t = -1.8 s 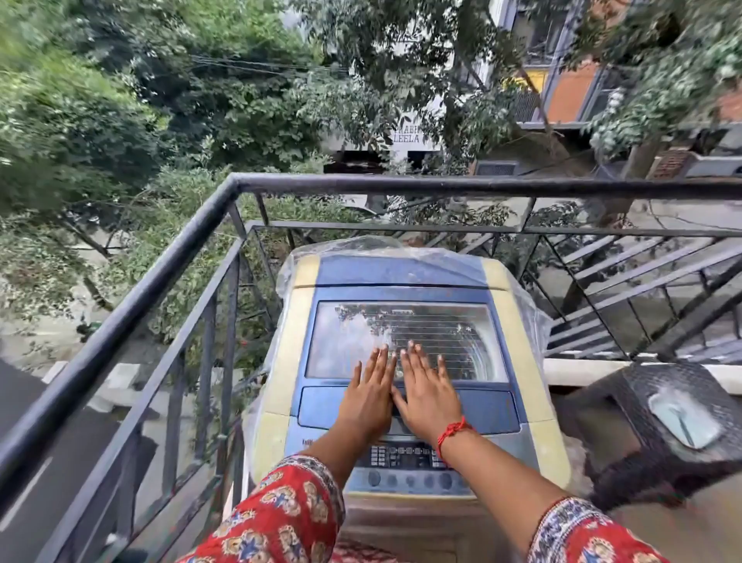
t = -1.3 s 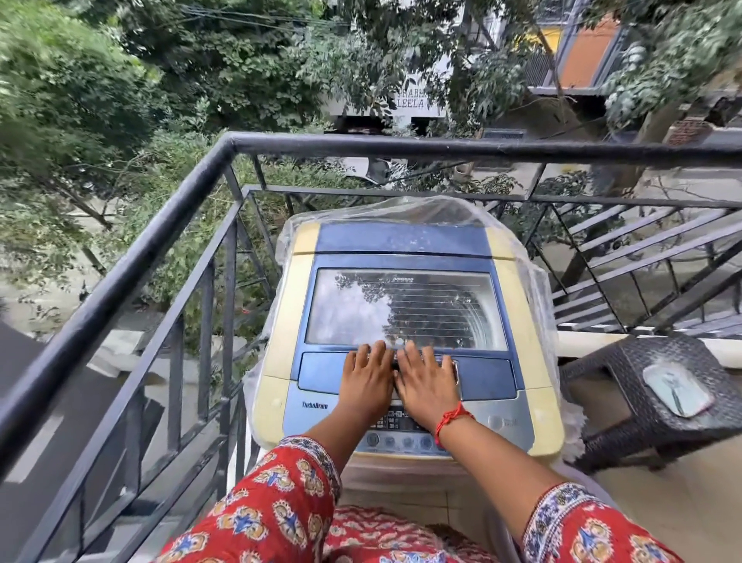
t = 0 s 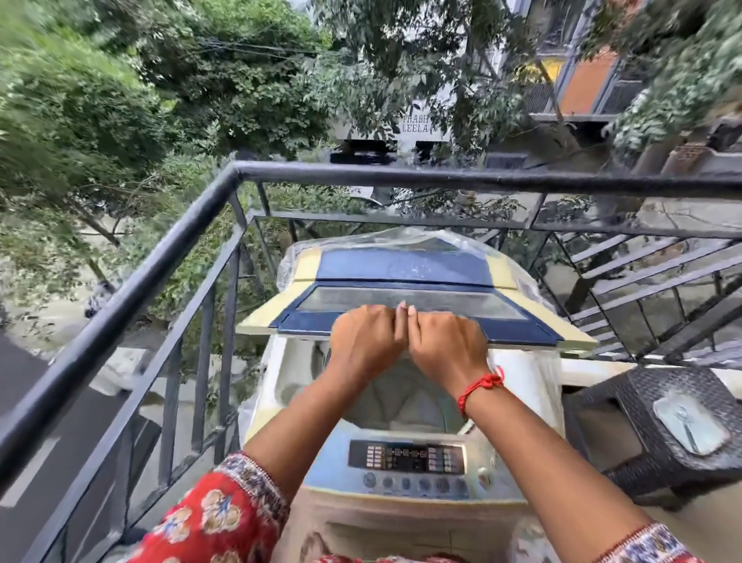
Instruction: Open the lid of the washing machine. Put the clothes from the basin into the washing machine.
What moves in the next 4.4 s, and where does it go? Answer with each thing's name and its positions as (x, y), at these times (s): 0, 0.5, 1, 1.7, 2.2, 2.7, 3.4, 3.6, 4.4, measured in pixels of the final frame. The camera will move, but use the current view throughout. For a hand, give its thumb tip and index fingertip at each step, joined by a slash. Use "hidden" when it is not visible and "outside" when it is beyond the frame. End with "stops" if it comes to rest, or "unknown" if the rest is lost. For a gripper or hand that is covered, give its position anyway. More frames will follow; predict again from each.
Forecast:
washing machine lid: (408, 302) (416, 263) (414, 237) (411, 236) (409, 237) (392, 230) (418, 230) stops
left hand: (405, 302)/(385, 328) (412, 189)/(390, 218) (407, 132)/(392, 158) (407, 113)/(396, 142) (411, 110)/(408, 136) (462, 148)/(473, 125) outside outside outside
right hand: (416, 312)/(425, 338) (416, 191)/(424, 217) (412, 132)/(420, 158) (411, 122)/(414, 147) (412, 123)/(413, 141) (467, 153)/(473, 133) outside outside outside

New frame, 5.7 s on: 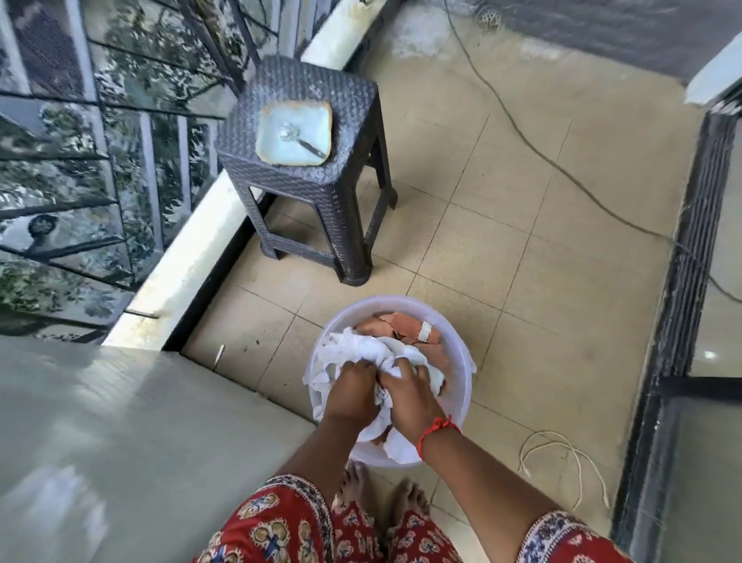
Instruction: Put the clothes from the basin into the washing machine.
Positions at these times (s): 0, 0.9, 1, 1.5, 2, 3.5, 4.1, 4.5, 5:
white garment: (373, 369) hidden hidden hidden outside hidden hidden hidden hidden
salmon-brown garment: (408, 334) (408, 334) (408, 334) (408, 334) (408, 334) (408, 334) (408, 334) (408, 334) (389, 364)

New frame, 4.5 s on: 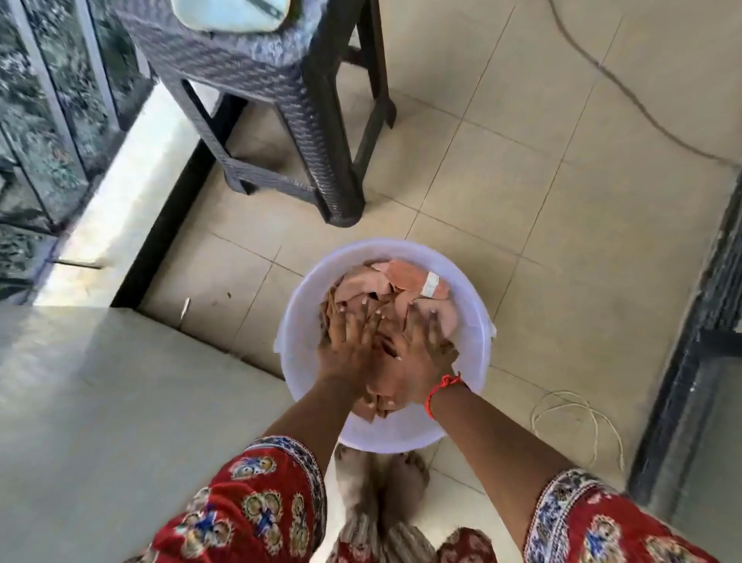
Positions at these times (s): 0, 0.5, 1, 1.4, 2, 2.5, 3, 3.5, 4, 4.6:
salmon-brown garment: (387, 331) (387, 332) (385, 331) (395, 338) outside hidden hidden hidden hidden outside
left hand: (381, 393)/(371, 306) (383, 362)/(373, 298) (382, 341)/(380, 307) (388, 370)/(385, 318) unknown
right hand: (372, 385)/(386, 313) (374, 348)/(374, 310) (383, 336)/(378, 326) (386, 380)/(378, 349) unknown

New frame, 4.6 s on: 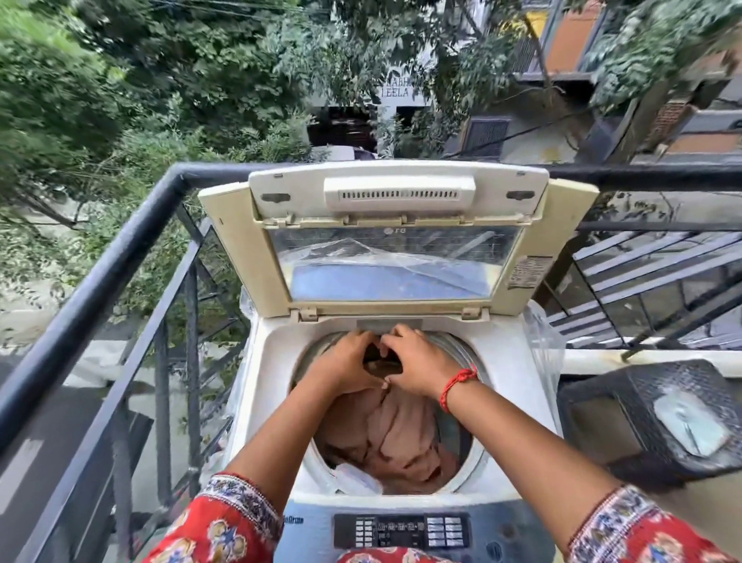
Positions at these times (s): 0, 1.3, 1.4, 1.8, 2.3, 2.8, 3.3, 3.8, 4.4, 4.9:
pink garment: outside outside outside outside outside outside outside outside outside (725, 534)
left hand: (388, 384)/(378, 344) outside outside outside outside/(577, 554) outside/(552, 551) outside outside outside (688, 513)/(703, 448)
right hand: (384, 379)/(384, 351) outside outside outside outside outside/(555, 559) outside outside outside outside/(717, 449)

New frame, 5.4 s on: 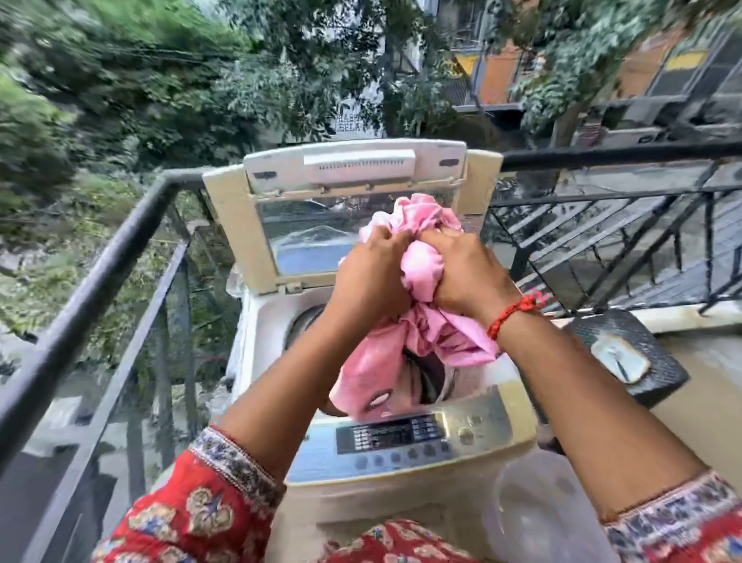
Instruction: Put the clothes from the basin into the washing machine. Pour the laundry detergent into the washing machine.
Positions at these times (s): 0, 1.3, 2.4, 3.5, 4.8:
pink garment: (415, 308) (372, 383) (378, 397) stops
square detergent dish: (620, 358) (620, 358) (620, 358) (620, 358) (603, 344)
metal spoon: (620, 363) (620, 363) (620, 363) (620, 363) (600, 354)
left hand: (401, 286)/(412, 239) (358, 345)/(356, 329) (357, 321)/(363, 315) (608, 326)/(605, 331) (585, 339)/(588, 341)
right hand: (428, 273)/(411, 240) (387, 329)/(373, 324) (384, 315)/(379, 311) (618, 334)/(622, 330) (616, 373)/(614, 378)

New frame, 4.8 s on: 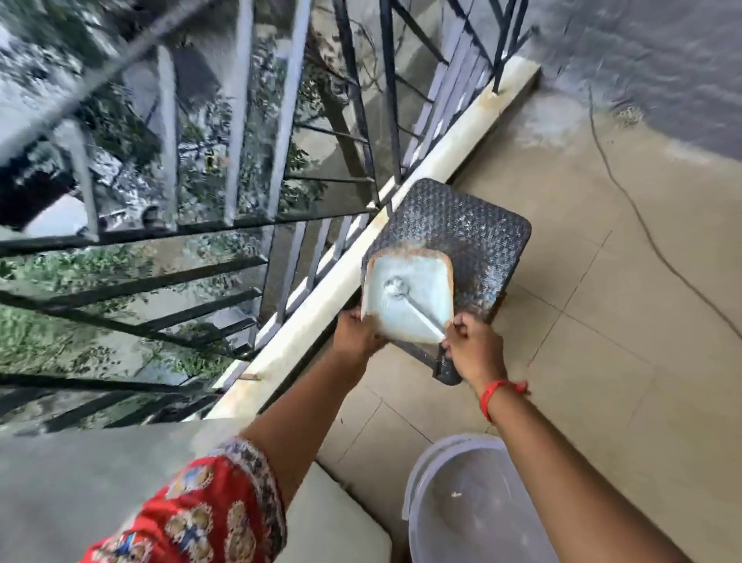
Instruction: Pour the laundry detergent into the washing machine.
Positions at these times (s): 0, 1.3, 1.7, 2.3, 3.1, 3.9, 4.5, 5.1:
square detergent dish: (407, 295) hidden hidden outside hidden hidden outside (416, 316)
metal spoon: (414, 306) hidden hidden outside outside outside outside (417, 334)

